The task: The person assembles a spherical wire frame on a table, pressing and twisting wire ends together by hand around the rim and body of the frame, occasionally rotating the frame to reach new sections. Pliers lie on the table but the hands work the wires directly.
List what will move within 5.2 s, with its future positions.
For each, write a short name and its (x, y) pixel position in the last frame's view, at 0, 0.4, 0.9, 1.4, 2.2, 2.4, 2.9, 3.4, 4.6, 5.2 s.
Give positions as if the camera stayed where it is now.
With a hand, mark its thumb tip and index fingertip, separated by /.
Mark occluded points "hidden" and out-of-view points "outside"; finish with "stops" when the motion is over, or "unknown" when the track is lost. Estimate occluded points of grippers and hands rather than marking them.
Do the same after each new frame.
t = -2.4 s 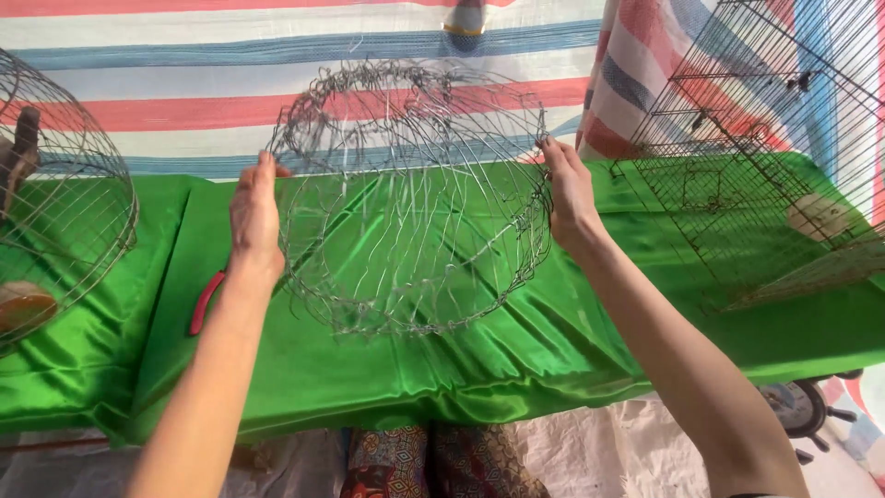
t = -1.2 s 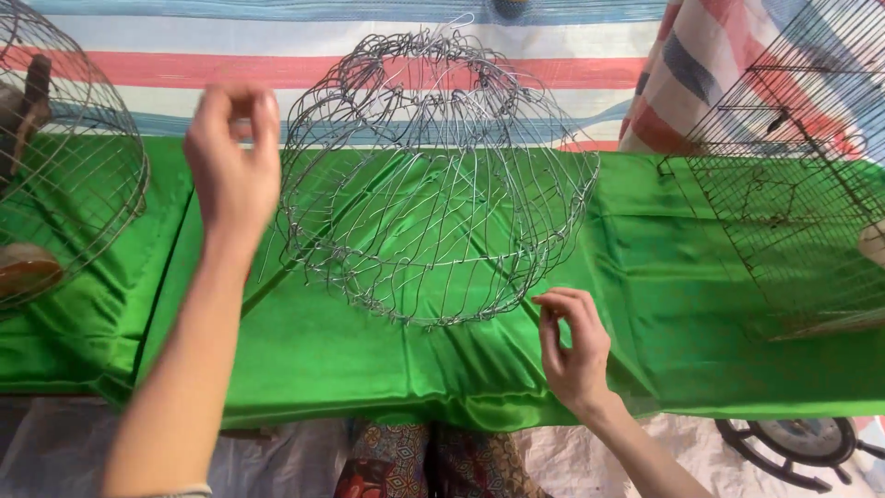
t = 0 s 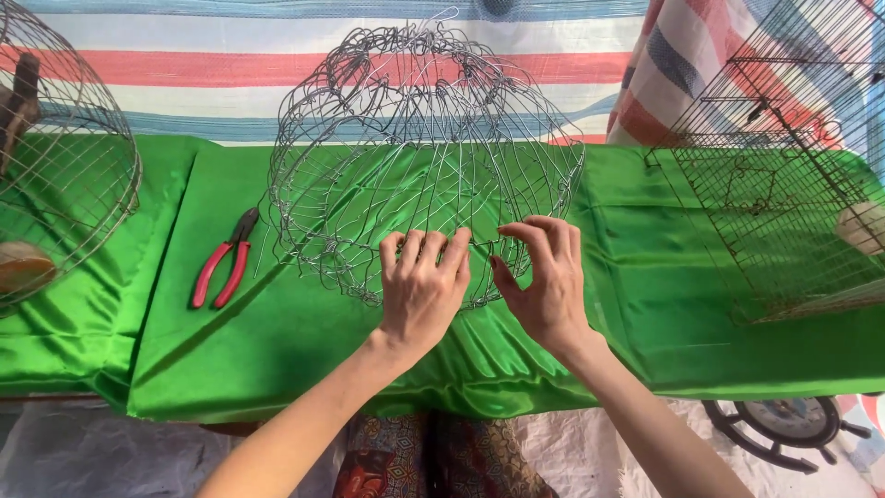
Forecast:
left hand: (463, 250)/(469, 233) (467, 264)/(477, 238) (486, 244)/(484, 234) (475, 243)/(480, 228) (473, 243)/(464, 245) (473, 244)/(465, 242) (475, 247)/(469, 243) (427, 325)/(414, 293) (436, 323)/(438, 302) (438, 321)/(440, 301)
right hand: (497, 257)/(499, 227) (496, 255)/(501, 235) (503, 253)/(497, 235) (505, 250)/(495, 235) (446, 354)/(464, 299) (443, 352)/(466, 295) (444, 353)/(461, 298) (448, 355)/(465, 296) (424, 360)/(459, 300) (426, 360)/(464, 303)

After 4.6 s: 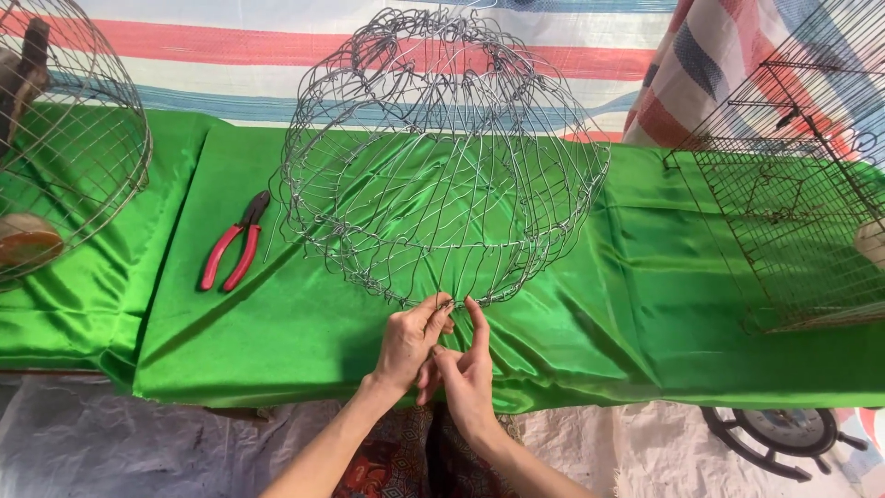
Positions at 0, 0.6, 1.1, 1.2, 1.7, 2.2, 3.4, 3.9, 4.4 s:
left hand: (449, 317)/(452, 296) (451, 315)/(453, 295) (454, 317)/(456, 300) (453, 317)/(455, 297) (443, 315)/(448, 289) (440, 307)/(442, 292) (443, 307)/(441, 297) (433, 314)/(438, 292) (395, 308)/(397, 300)
right hand: (436, 354)/(473, 295) (438, 355)/(479, 298) (451, 346)/(469, 307) (459, 345)/(471, 310) (462, 341)/(472, 298) (451, 309)/(453, 287) (463, 310)/(462, 295) (480, 330)/(476, 290) (509, 313)/(503, 306)

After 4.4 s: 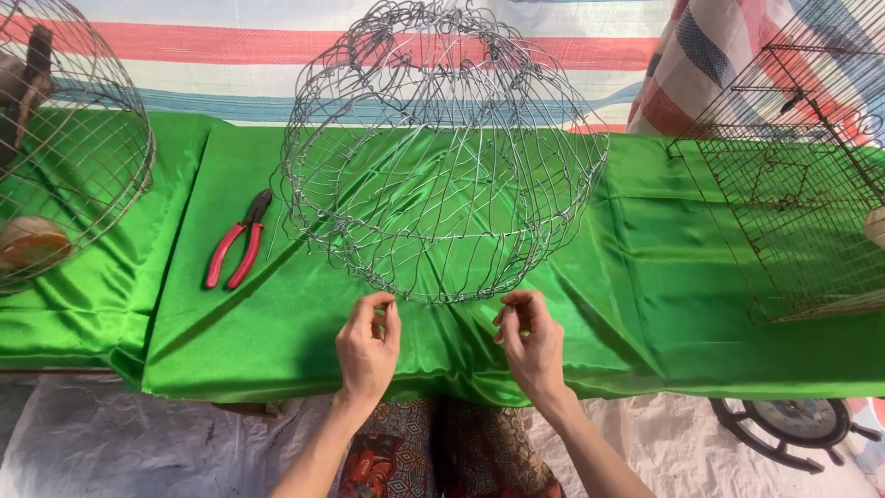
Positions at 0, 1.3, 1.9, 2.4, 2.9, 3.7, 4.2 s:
left hand: (393, 305)/(395, 297) (409, 306)/(414, 295) (408, 310)/(412, 295) (408, 313)/(410, 289) (411, 307)/(413, 295) (414, 309)/(415, 291) (404, 318)/(398, 300)
right hand: (508, 308)/(501, 301) (439, 305)/(432, 299) (440, 303)/(431, 300) (441, 304)/(430, 300) (442, 308)/(429, 300) (443, 308)/(435, 288) (514, 316)/(510, 293)

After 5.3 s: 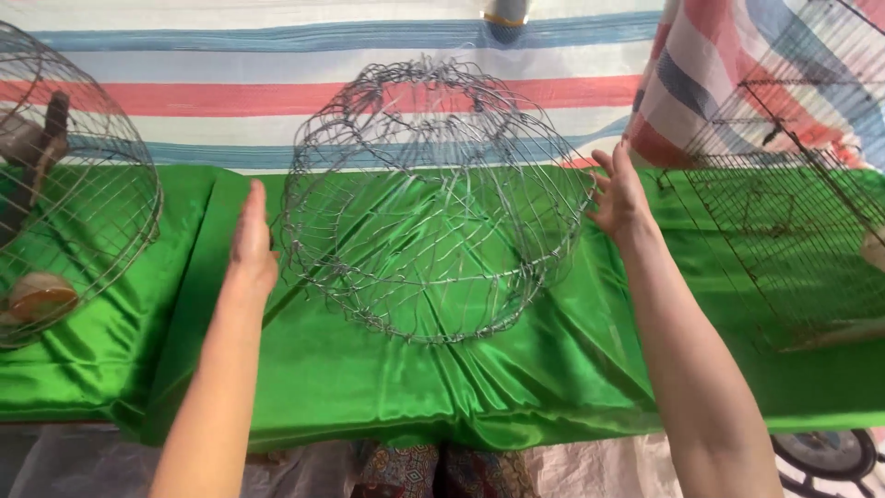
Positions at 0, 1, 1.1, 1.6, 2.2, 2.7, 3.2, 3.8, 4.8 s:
left hand: (257, 176)/(253, 188) (267, 143)/(289, 140) (273, 140)/(294, 139) (300, 121)/(313, 124) (320, 283)/(325, 277) (388, 343)/(400, 329) (400, 340)/(404, 333) (397, 334)/(395, 324) (397, 332)/(393, 321)
right hand: (625, 138)/(597, 150) (616, 163)/(594, 164) (609, 178)/(590, 178) (610, 206)/(591, 205) (548, 304)/(541, 295) (419, 358)/(413, 320) (405, 341)/(415, 333) (410, 342)/(420, 335) (410, 341)/(423, 337)

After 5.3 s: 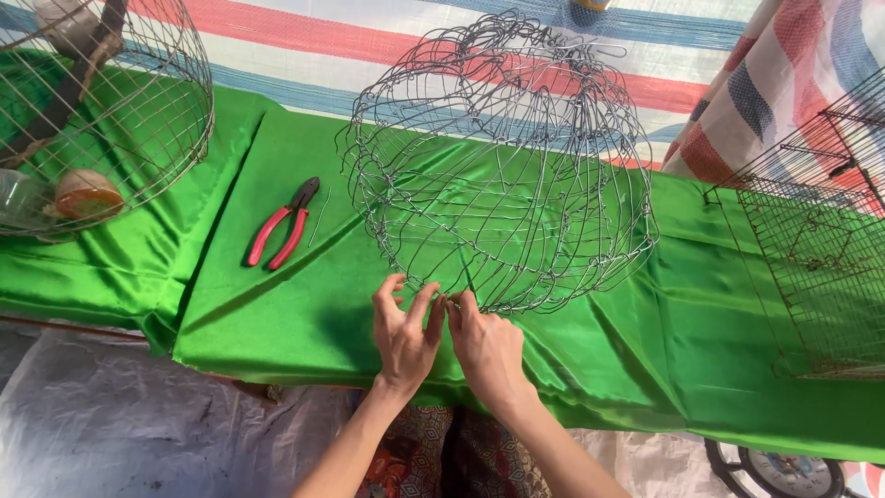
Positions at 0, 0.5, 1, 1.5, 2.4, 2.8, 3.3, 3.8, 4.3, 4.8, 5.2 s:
left hand: (443, 296)/(438, 288) (445, 284)/(441, 271) (476, 251)/(466, 239) (464, 251)/(460, 236) (434, 311)/(443, 289) (436, 308)/(449, 292) (437, 302)/(449, 294) (442, 307)/(448, 294) (442, 303)/(441, 293) (432, 310)/(435, 295) (433, 305)/(439, 294)
right hand: (451, 309)/(462, 306) (452, 309)/(463, 308) (455, 316)/(464, 306) (450, 315)/(464, 296) (447, 311)/(458, 306) (447, 312)/(453, 303) (448, 313)/(454, 304) (448, 314)/(457, 307) (449, 314)/(457, 309) (460, 331)/(468, 301) (479, 237)/(492, 247)

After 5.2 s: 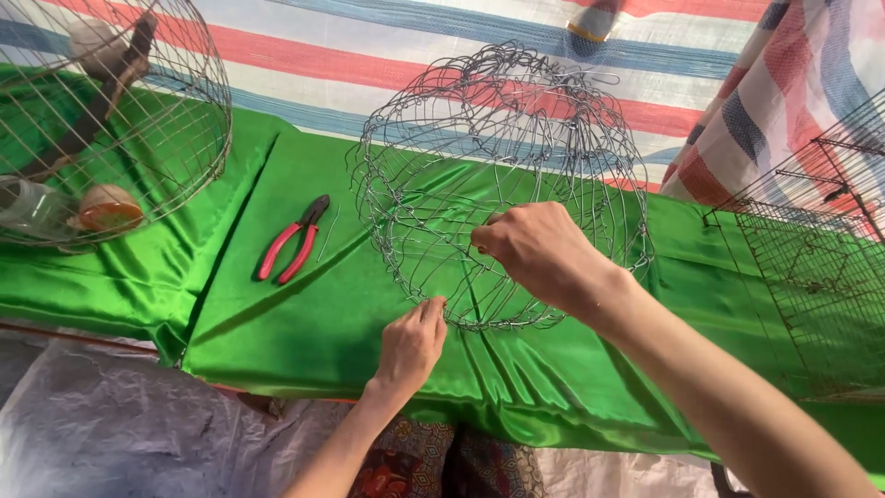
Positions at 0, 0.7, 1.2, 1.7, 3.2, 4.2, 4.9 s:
right hand: (485, 244)/(497, 254) (483, 248)/(499, 259) (492, 239)/(471, 238) (489, 235)/(464, 235) (485, 236)/(455, 228) (481, 227)/(470, 227) (473, 229)/(452, 221)

